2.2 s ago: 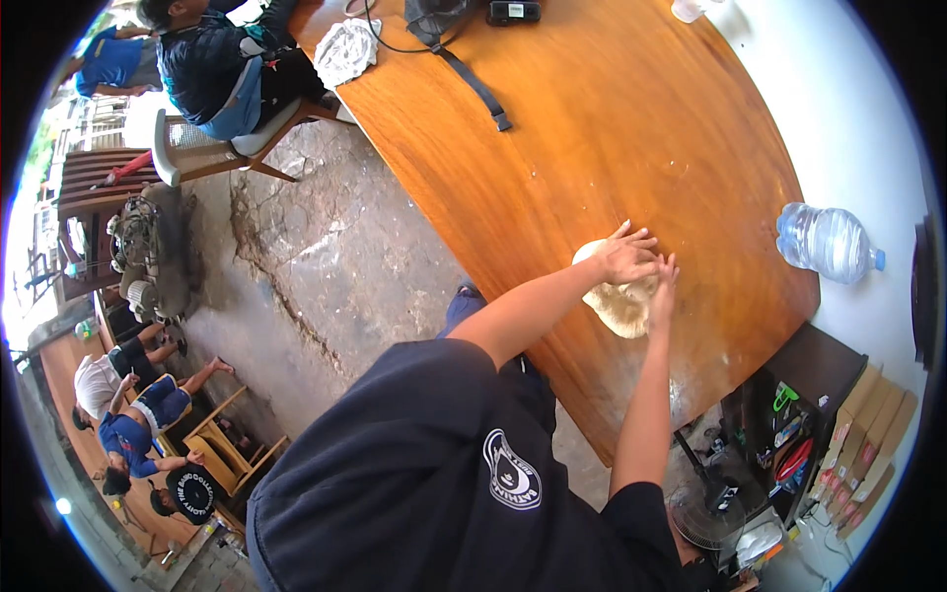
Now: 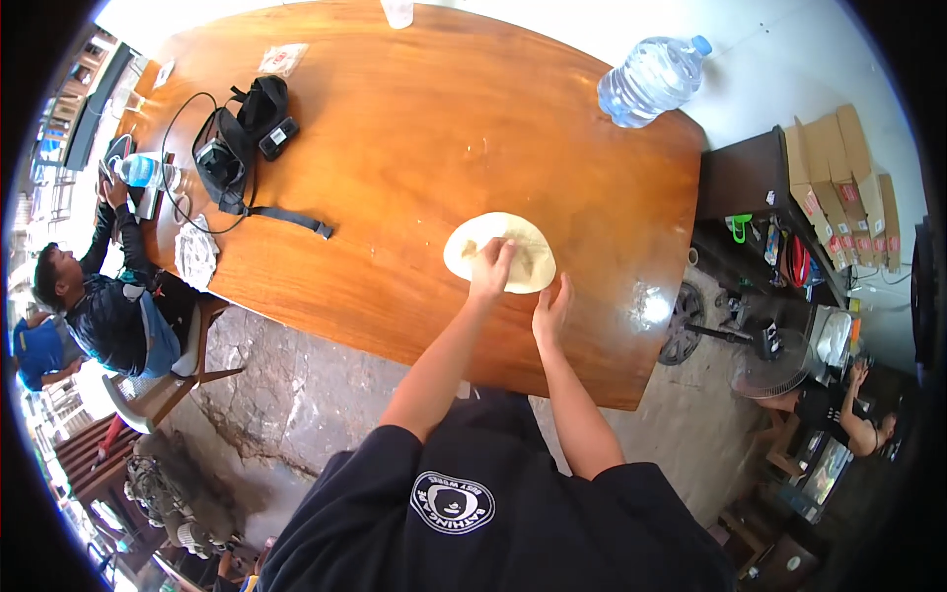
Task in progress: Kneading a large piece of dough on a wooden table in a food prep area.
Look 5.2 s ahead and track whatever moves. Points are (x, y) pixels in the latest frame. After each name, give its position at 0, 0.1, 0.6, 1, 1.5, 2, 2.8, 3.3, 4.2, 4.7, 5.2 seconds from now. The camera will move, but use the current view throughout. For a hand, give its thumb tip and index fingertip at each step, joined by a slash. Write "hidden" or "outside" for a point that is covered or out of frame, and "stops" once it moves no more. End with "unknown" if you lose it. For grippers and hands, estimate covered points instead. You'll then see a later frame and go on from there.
pale dough lump: (500, 253) (519, 257) (511, 256) (514, 256) (504, 250) (500, 255) (529, 296) (537, 299) (533, 284) (531, 281) (506, 288)
left hand: (531, 248)/(529, 246) (544, 250)/(535, 245) (503, 265)/(500, 242) (495, 236)/(489, 222) (443, 228)/(443, 223) (502, 255)/(478, 241) (467, 282)/(455, 273) (516, 221)/(514, 212) (553, 242)/(544, 213) (496, 225)/(492, 218) (539, 230)/(540, 218)
right hand: (553, 292)/(570, 277) (561, 293)/(571, 281) (569, 283)/(575, 272) (541, 246)/(552, 240) (484, 236)/(506, 211) (520, 238)/(525, 228) (512, 312)/(539, 283) (573, 215)/(572, 215) (535, 245)/(539, 220) (504, 293)/(543, 278) (547, 236)/(555, 224)

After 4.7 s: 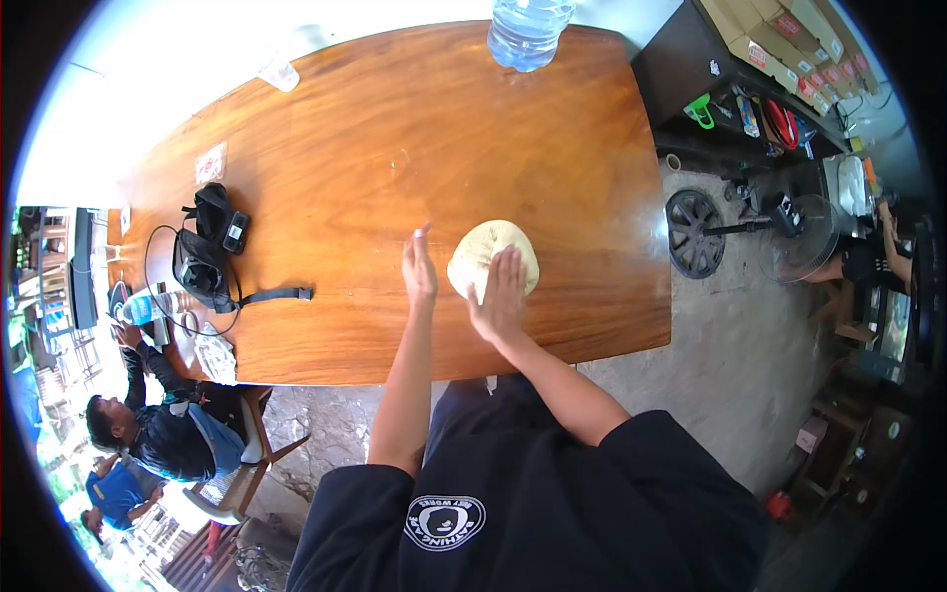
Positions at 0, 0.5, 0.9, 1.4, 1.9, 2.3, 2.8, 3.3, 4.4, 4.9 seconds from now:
pale dough lump: (491, 262) (473, 279) (490, 282) (499, 240) (485, 264) (483, 271) (489, 299) (482, 247) (476, 286) (494, 308)
left hand: (428, 230)/(429, 222) (477, 211)/(476, 198) (496, 272)/(491, 236) (484, 216)/(474, 201) (441, 280)/(432, 291) (455, 221)/(459, 222) (495, 283)/(494, 253) (467, 187)/(454, 170) (428, 248)/(430, 245) (517, 314)/(500, 278)
right hand: (471, 286)/(502, 254) (486, 213)/(490, 197) (486, 276)/(491, 245) (492, 212)/(490, 190) (493, 210)/(498, 194) (480, 278)/(490, 270) (481, 287)/(490, 256) (469, 196)/(473, 170) (482, 273)/(483, 255) (492, 309)/(492, 277)

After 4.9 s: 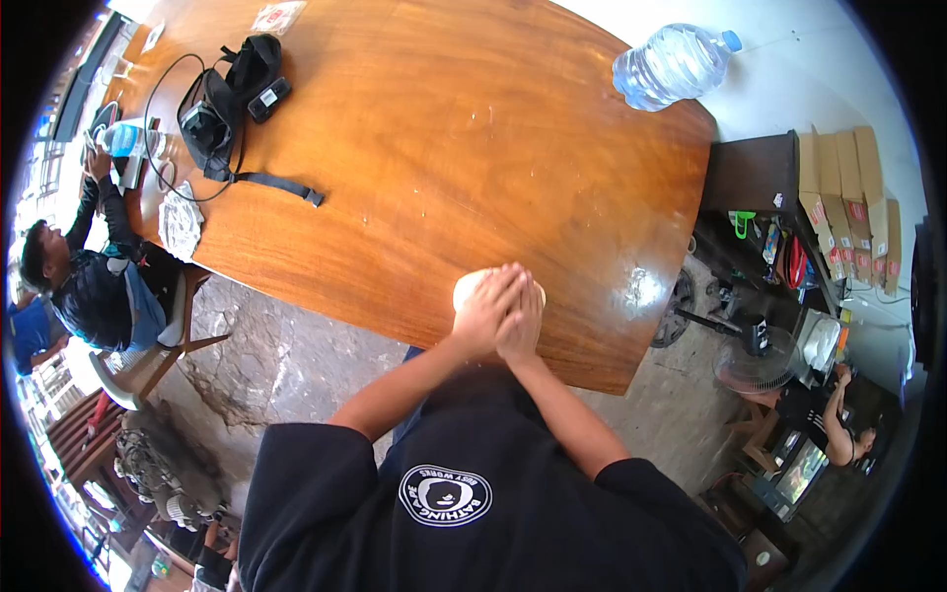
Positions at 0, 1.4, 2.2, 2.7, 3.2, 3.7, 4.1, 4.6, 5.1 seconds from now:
pale dough lump: (499, 299) (502, 248) (511, 229) (496, 220) (499, 248) (497, 254) (490, 278) (506, 231) (473, 265)
left hand: (520, 315)/(520, 274) (466, 194)/(457, 192) (521, 195)/(514, 158) (495, 216)/(467, 201) (495, 273)/(475, 278) (488, 176)/(480, 158) (499, 279)/(503, 240) (490, 219)/(483, 192) (435, 271)/(421, 249)
right hand: (497, 300)/(510, 269) (542, 202)/(538, 210) (499, 199)/(510, 169) (526, 223)/(547, 215) (513, 254)/(530, 231) (520, 177)/(525, 169) (489, 270)/(506, 240) (586, 192)/(579, 176) (460, 287)/(479, 252)

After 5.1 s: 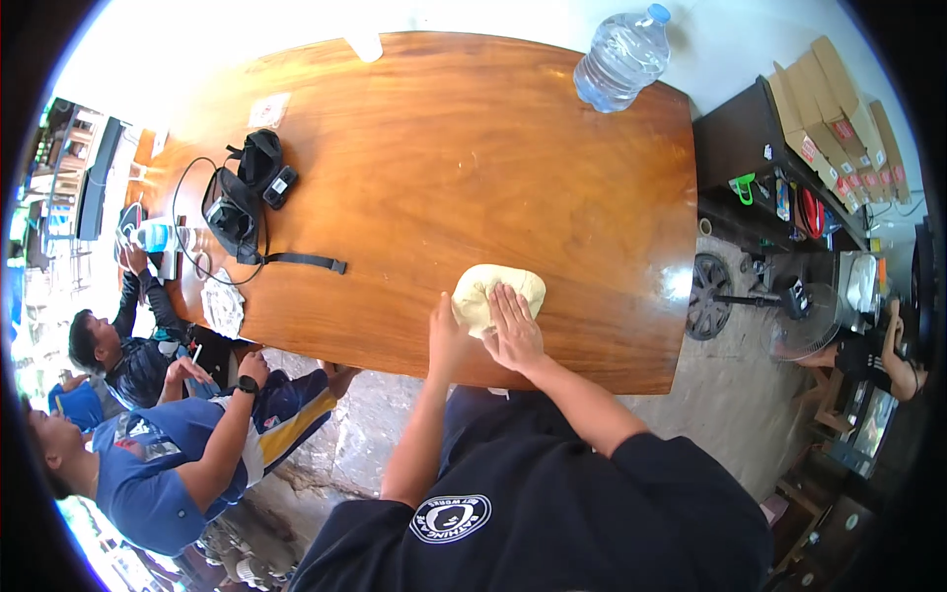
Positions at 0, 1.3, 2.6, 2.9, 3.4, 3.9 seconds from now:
pale dough lump: (496, 299) (495, 258) (549, 302) (540, 299) (534, 316) (546, 294)
left hand: (463, 310)/(449, 293) (476, 218)/(461, 201) (486, 332)/(471, 315) (489, 289)/(479, 283) (555, 277)/(551, 254) (559, 266)/(556, 234)
right hand: (487, 321)/(499, 286) (494, 210)/(491, 197) (579, 282)/(580, 265) (515, 323)/(537, 290) (546, 275)/(560, 255) (552, 263)/(562, 236)

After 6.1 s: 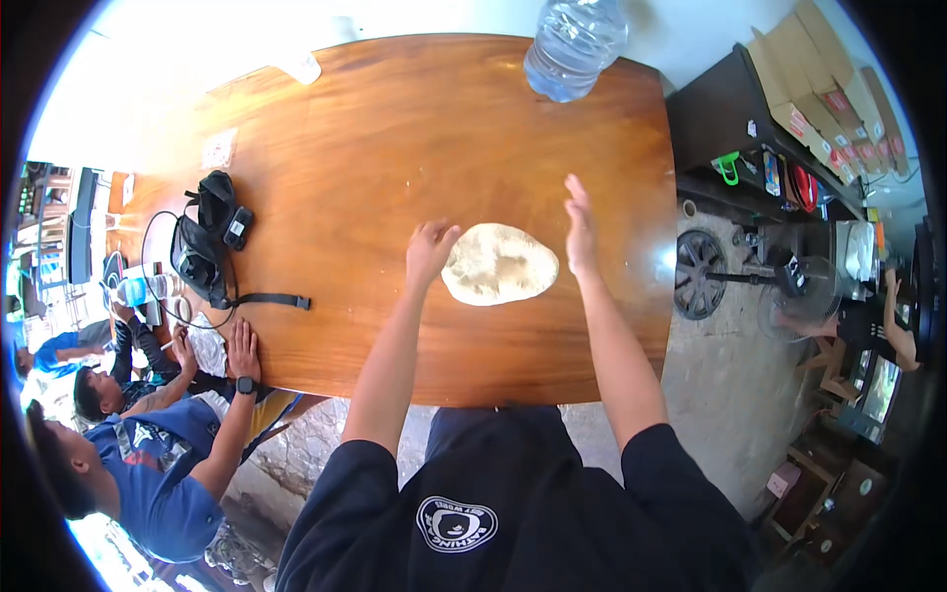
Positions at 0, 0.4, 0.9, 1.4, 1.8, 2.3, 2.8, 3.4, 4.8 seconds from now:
pale dough lump: (499, 265) (507, 262) (500, 305) (500, 308) (505, 341) (516, 268) (510, 288) (501, 324) (496, 267)
left hand: (464, 237)/(452, 226) (498, 272)/(468, 259) (471, 328)/(453, 326) (486, 247)/(477, 229) (513, 345)/(514, 312) (496, 256)/(483, 230) (481, 321)/(458, 306) (498, 319)/(497, 287) (483, 240)/(463, 227)
right hand: (539, 207)/(541, 185) (538, 246)/(540, 247) (500, 317)/(512, 285) (511, 237)/(516, 217) (509, 343)/(520, 311) (575, 220)/(564, 209) (482, 301)/(520, 271) (493, 318)/(500, 291) (529, 244)/(541, 222)

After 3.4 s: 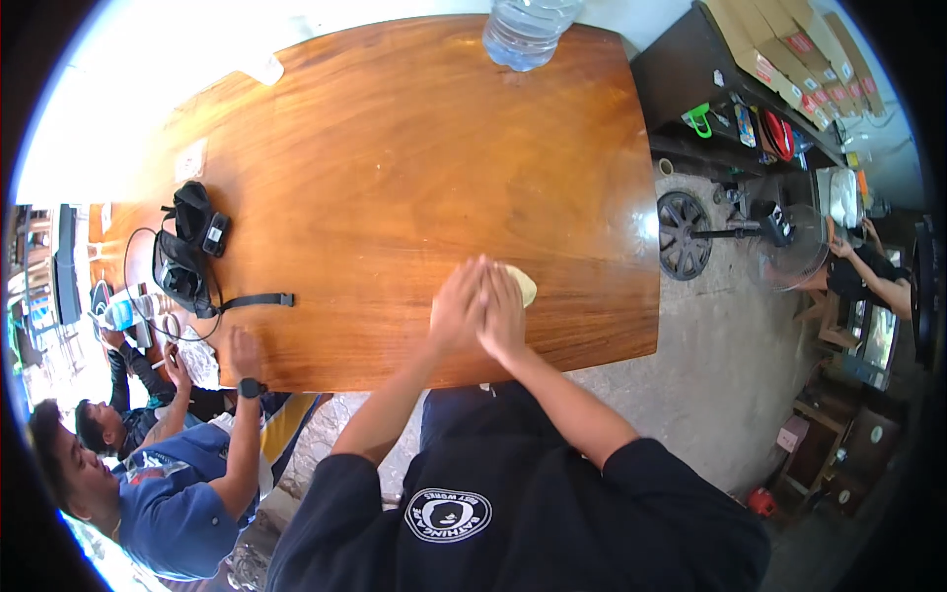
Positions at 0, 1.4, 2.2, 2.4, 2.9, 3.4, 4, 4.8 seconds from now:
pale dough lump: (490, 299) (479, 243) (478, 237) (479, 242) (473, 235) (467, 230) (476, 267) (470, 233)
left hand: (486, 294)/(482, 262) (463, 216)/(442, 207) (469, 203)/(445, 199) (463, 206)/(441, 197) (441, 197)/(457, 194) (426, 202)/(430, 196) (483, 266)/(478, 234) (473, 230)/(444, 217)
right hand: (481, 292)/(485, 265) (509, 216)/(519, 195) (510, 203)/(513, 198) (508, 204)/(511, 197) (496, 188)/(492, 185) (438, 266)/(455, 231) (472, 266)/(474, 236) (505, 233)/(529, 215)

